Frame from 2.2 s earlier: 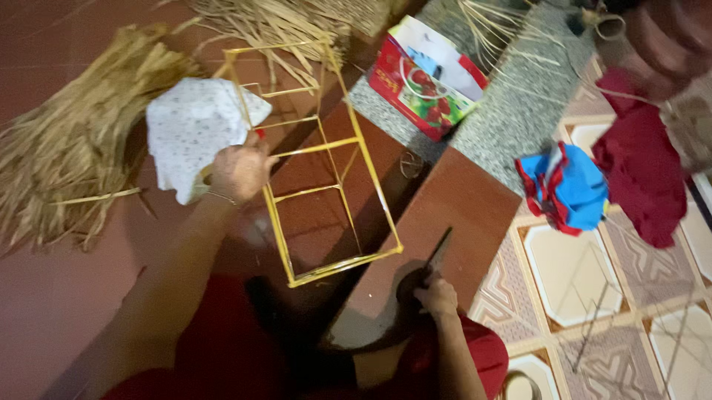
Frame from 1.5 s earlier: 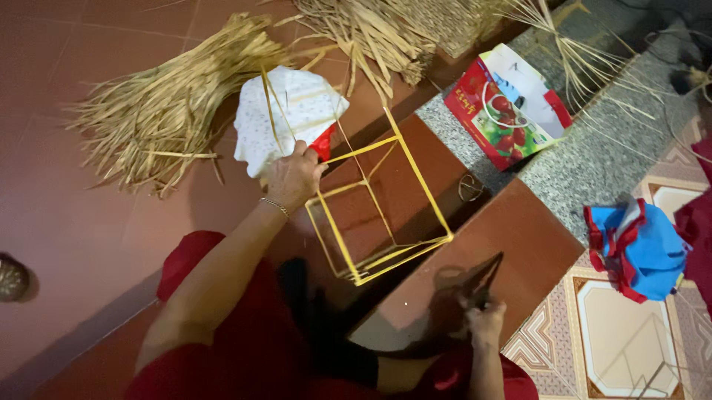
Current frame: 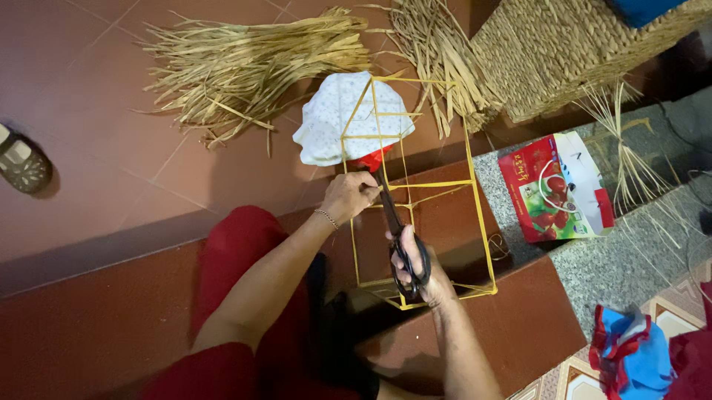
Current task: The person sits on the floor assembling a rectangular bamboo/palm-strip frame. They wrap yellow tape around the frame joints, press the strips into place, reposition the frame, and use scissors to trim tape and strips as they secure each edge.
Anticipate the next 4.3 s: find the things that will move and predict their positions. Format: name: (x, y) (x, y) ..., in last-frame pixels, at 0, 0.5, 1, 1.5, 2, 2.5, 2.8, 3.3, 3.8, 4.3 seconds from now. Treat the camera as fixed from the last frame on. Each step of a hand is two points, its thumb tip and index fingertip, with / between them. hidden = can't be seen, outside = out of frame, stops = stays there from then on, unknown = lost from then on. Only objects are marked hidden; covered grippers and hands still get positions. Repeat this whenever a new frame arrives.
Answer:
yellow-taped rectangular frame: (417, 189) (419, 189) (420, 195) (404, 191) (404, 191) (402, 198) (401, 199) stops
black scissors: (400, 239) (395, 243) (505, 320) (484, 338) (477, 346) stops
roll of yellow tape: hidden hidden (393, 211) (385, 210) (391, 214) (394, 216) (395, 218) (400, 219) (398, 224) (398, 226)
left hand: (374, 190)/(375, 188) (367, 200)/(362, 199) (424, 197)/(417, 196) (411, 190)/(400, 190) (416, 188)/(411, 184) (419, 202)/(419, 195) (423, 203)/(416, 201) (427, 201)/(422, 202) (428, 212)/(422, 208) (429, 214)/(420, 212)
right hand: (410, 227)/(385, 238) (391, 238)/(384, 248) (496, 316)/(487, 320) (463, 339)/(491, 341) (491, 266)/(493, 262) (464, 214)/(466, 215) (459, 213)/(465, 221) (469, 206)/(478, 203) (455, 178)/(468, 185) (450, 196)/(454, 191)

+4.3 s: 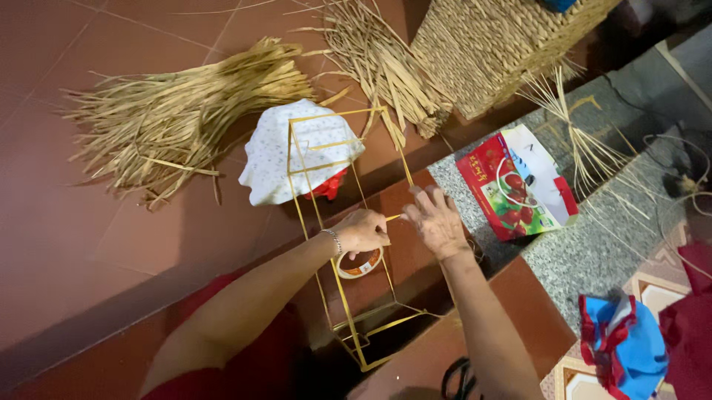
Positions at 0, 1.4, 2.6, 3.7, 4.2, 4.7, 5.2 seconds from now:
yellow-taped rectangular frame: (362, 233) (454, 233) outside outside hidden hidden hidden
bare pale rectangular frame: outside outside outside outside outside outside (508, 242)
roll of yellow tape: (358, 259) (351, 272) (353, 256) (364, 271) (364, 269) (359, 258) (305, 247)
left hand: (388, 241)/(380, 239) (343, 225)/(350, 231) (368, 224)/(372, 232) (378, 241)/(382, 246) (376, 240)/(380, 242) (368, 224)/(372, 225) (300, 201)/(298, 206)
right hand: (406, 218)/(410, 212) (594, 240)/(588, 252) outside outside outside outside (610, 334)/(596, 337)

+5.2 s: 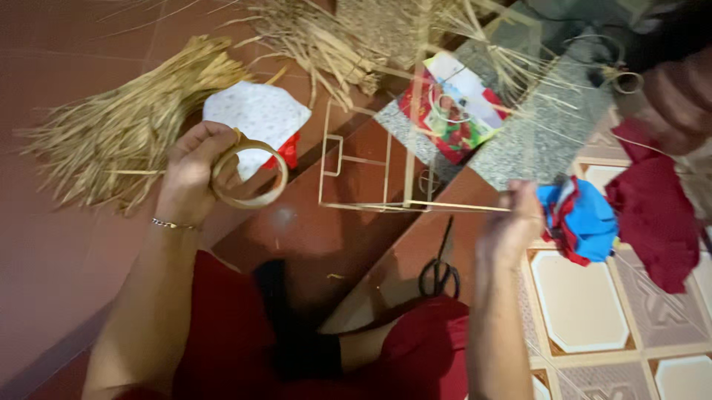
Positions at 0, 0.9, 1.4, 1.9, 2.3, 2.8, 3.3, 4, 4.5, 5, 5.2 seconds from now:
bare pale rectangular frame: (428, 133) (354, 148) (354, 148) (354, 146) (355, 149) (358, 152) (359, 153) (358, 152) (365, 157) (339, 149) (343, 145)
roll of yellow tape: (250, 174) (370, 229) (368, 218) (373, 218) (375, 216) (346, 219) (295, 210) (293, 206) (278, 208) (305, 207) (334, 213)
left hand: (233, 133)/(233, 138) (371, 232)/(374, 226) (377, 240)/(387, 213) (376, 230)/(383, 207) (378, 227)/(381, 206) (345, 227)/(353, 202) (311, 211)/(296, 209) (310, 210)/(319, 201) (326, 216)/(315, 217) (351, 220)/(343, 220) (380, 223)/(360, 214)
right hand: (530, 185)/(520, 191) (408, 224)/(406, 213) (399, 221)/(402, 223) (412, 208)/(412, 209) (413, 210)/(413, 210) (417, 209)/(433, 198) (423, 207)/(434, 204) (422, 209)/(416, 202) (405, 208)/(411, 205) (415, 167)/(413, 153) (401, 191)/(415, 174)

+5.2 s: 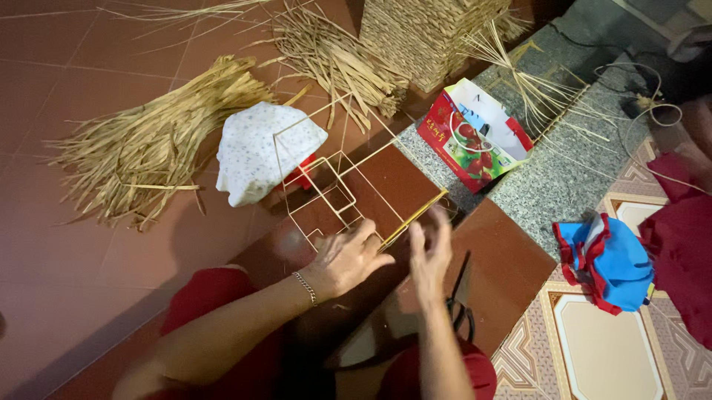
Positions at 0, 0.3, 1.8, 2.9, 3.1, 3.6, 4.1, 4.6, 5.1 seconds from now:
bare pale rectangular frame: (356, 178) (356, 188) (371, 187) (368, 201) (368, 197) (367, 198) (363, 198) (362, 198) (373, 193)
black scissors: (458, 302) (458, 302) (455, 302) (409, 334) (460, 331) (456, 272) (447, 281) (439, 298) (439, 298)
roll of yellow tape: (344, 248) (379, 257) (397, 255) (395, 266) (395, 265) (395, 265) (390, 272) (395, 273) (387, 257)
left hand: (390, 262)/(370, 250) (384, 277)/(398, 243) (402, 226)/(399, 229) (385, 282)/(390, 257) (384, 280)/(388, 255) (386, 283)/(396, 251) (382, 288)/(388, 262) (386, 292)/(378, 286) (386, 272)/(385, 264)
right hand: (415, 227)/(430, 210) (411, 255)/(398, 250) (436, 324)/(453, 303) (396, 327)/(416, 310) (413, 333)/(434, 321) (441, 285)/(461, 277) (443, 300)/(461, 284) (428, 272)/(419, 266) (433, 252)/(429, 254)

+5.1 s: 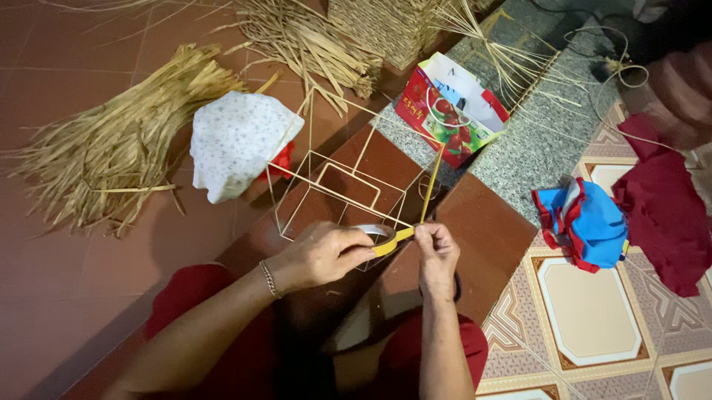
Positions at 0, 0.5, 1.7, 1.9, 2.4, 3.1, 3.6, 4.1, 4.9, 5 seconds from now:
bare pale rectangular frame: (354, 178) (359, 181) (362, 178) (363, 177) (370, 178) (366, 180) (367, 182) (368, 180) (360, 175) (357, 176)
roll of yellow tape: (373, 240) (359, 227) (260, 178) (262, 177) hidden hidden hidden hidden (278, 222) (283, 223)
left hand: (373, 255)/(372, 247) (359, 232)/(357, 228) (287, 187)/(255, 183) (289, 180)/(262, 176) (298, 201)/(302, 201) (306, 205)/(303, 206) (309, 203)/(306, 203) (313, 210)/(310, 208) (281, 208)/(283, 201) (286, 212)/(288, 208)
right hand: (418, 231)/(415, 233) (431, 232)/(427, 231) (431, 227)/(436, 228) (431, 227)/(437, 228) (446, 209)/(451, 206) (380, 206)/(381, 201) (418, 206)/(425, 200) (396, 219)/(397, 198) (345, 208)/(358, 208) (347, 208)/(360, 209)

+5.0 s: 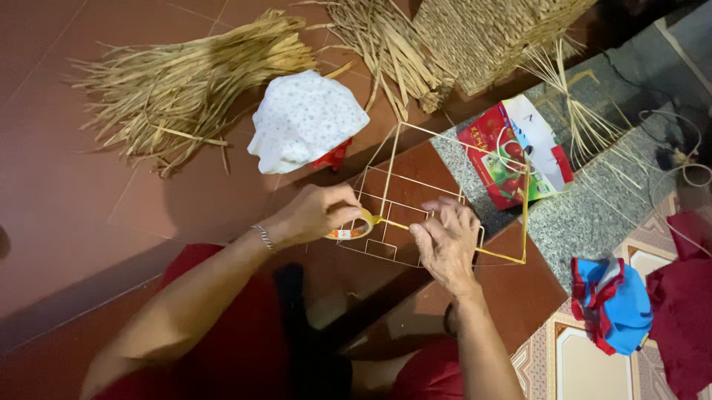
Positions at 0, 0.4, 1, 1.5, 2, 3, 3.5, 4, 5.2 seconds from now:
bare pale rectangular frame: (434, 200) (439, 200) (453, 201) (443, 205) (463, 236) (495, 275) (503, 267) (506, 270) (512, 276)
roll of yellow tape: (349, 223) (356, 232) (376, 208) (460, 221) (550, 324) (466, 234) (423, 185) (404, 179) (387, 212)
left hand: (358, 214)/(357, 210) (368, 223)/(361, 220) (368, 221)/(359, 222) (433, 219)/(439, 225) (530, 313)/(532, 314) (477, 219)/(464, 224) (446, 183)/(434, 179) (434, 195)/(413, 170) (421, 252)/(415, 243)
right hand: (412, 226)/(423, 231) (392, 220)/(399, 213) (412, 188)/(417, 195) (504, 213)/(499, 213) (585, 338)/(576, 339) (584, 383)/(574, 388) (589, 386)/(574, 393) (585, 386)/(573, 393) (614, 362)/(605, 356)

